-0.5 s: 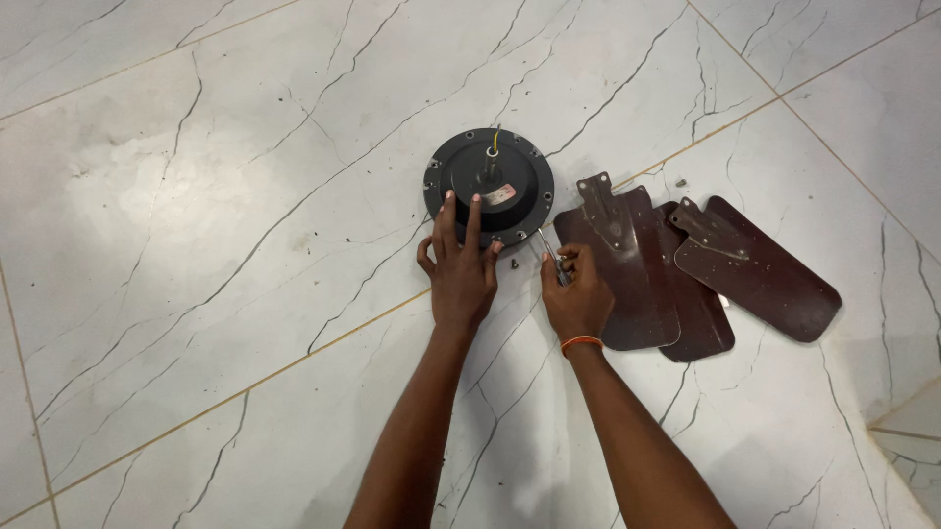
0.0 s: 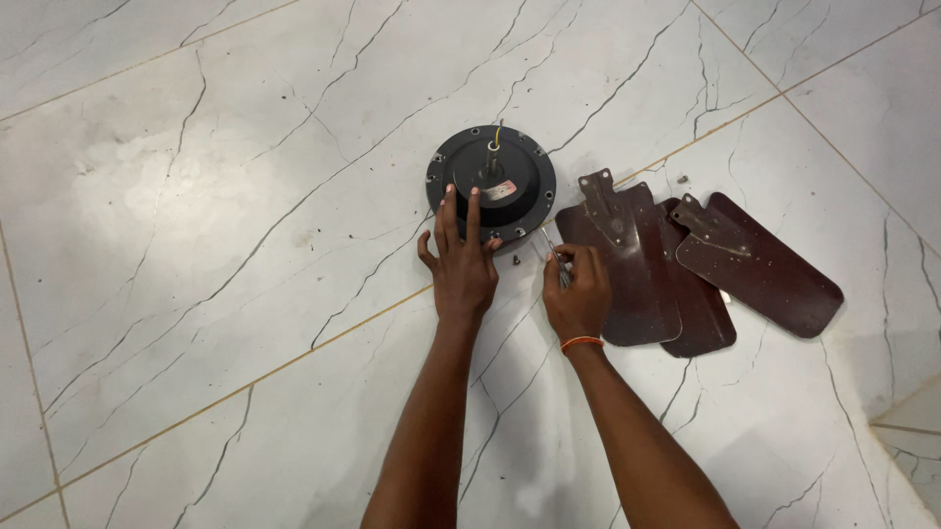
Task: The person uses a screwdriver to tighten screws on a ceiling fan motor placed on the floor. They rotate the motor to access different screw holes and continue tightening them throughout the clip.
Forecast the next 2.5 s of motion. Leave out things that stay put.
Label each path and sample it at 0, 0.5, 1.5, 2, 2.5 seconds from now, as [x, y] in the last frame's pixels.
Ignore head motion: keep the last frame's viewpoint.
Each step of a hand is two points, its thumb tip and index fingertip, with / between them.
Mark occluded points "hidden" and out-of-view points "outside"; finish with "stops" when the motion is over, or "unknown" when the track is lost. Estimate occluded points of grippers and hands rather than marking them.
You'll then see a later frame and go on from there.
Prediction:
left hand: [494, 238]/[473, 193] [495, 238]/[473, 194] [489, 237]/[471, 191] [476, 238]/[485, 243] [485, 243]/[486, 279]
right hand: [550, 258]/[558, 255] [538, 258]/[566, 239] [532, 244]/[532, 278] [531, 244]/[533, 281] [545, 247]/[538, 283]

